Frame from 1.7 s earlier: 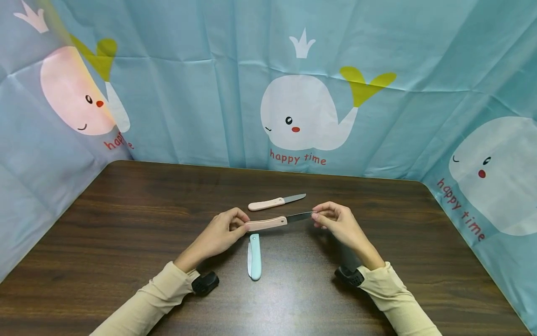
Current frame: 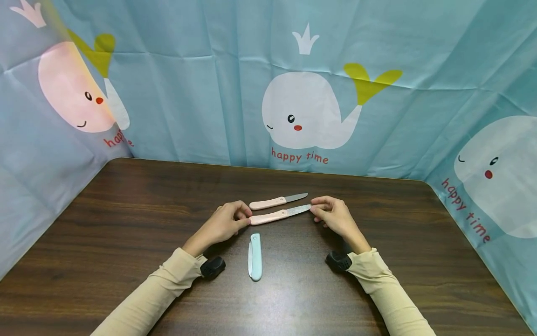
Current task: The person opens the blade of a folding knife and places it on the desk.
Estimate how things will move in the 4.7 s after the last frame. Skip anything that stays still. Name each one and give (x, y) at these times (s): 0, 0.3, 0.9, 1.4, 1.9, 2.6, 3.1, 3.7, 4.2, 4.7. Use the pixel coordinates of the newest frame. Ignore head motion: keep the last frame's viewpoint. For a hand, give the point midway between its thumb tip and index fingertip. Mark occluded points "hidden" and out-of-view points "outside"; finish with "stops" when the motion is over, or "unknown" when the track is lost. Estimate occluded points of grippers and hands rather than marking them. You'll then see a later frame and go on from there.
left hand: (245, 220) (245, 221) (244, 222) (245, 230) (247, 238) (247, 257) (248, 276) stops
right hand: (307, 207) (308, 207) (305, 208) (290, 216) (275, 228) (259, 238) (250, 239) (257, 242) (262, 242) (267, 241)

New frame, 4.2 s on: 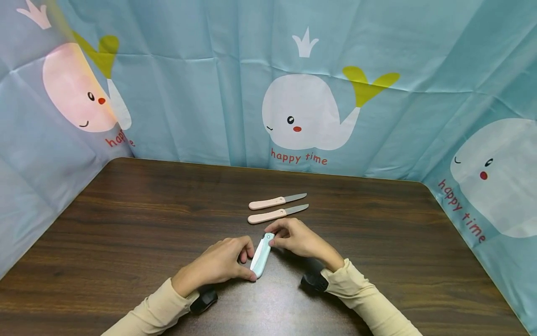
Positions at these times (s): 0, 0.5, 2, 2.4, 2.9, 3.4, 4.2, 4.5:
light blue folding knife: (263, 255) (266, 253) (283, 244) (283, 242) (283, 240) (284, 247) (288, 261) (289, 263)
left hand: (247, 271) (246, 275) (260, 244) (263, 243) (264, 239) (267, 247) (273, 260) (273, 261)
right hand: (262, 241) (267, 240) (292, 249) (294, 248) (293, 250) (288, 252) (280, 257) (278, 260)

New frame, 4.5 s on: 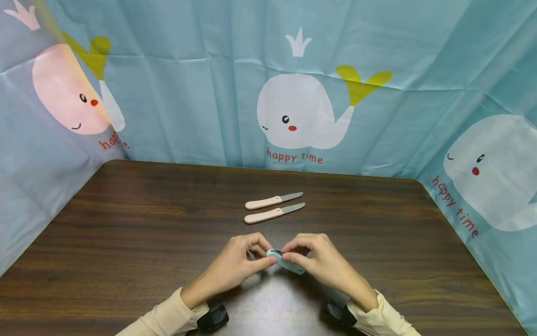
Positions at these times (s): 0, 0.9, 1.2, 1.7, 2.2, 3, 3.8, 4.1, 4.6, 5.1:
light blue folding knife: (286, 262) (285, 255) (284, 254) (281, 258) (282, 261) (279, 252) (279, 239) (278, 233) (277, 228) (277, 228)
left hand: (270, 260) (265, 257) (266, 253) (269, 260) (271, 263) (265, 251) (259, 236) (256, 231) (252, 225) (251, 224)
right hand: (275, 259) (285, 245) (284, 244) (279, 248) (277, 251) (292, 241) (307, 230) stops

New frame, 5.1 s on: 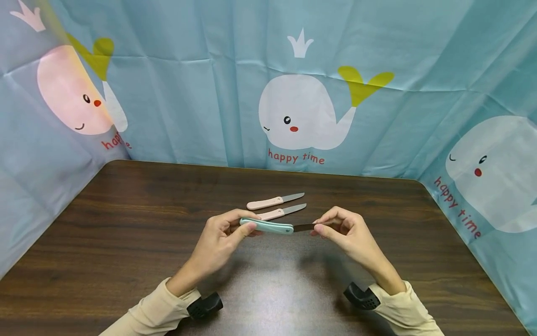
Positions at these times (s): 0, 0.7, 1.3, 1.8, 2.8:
left hand: (253, 225) (250, 221) (259, 242) (253, 241) (252, 237)

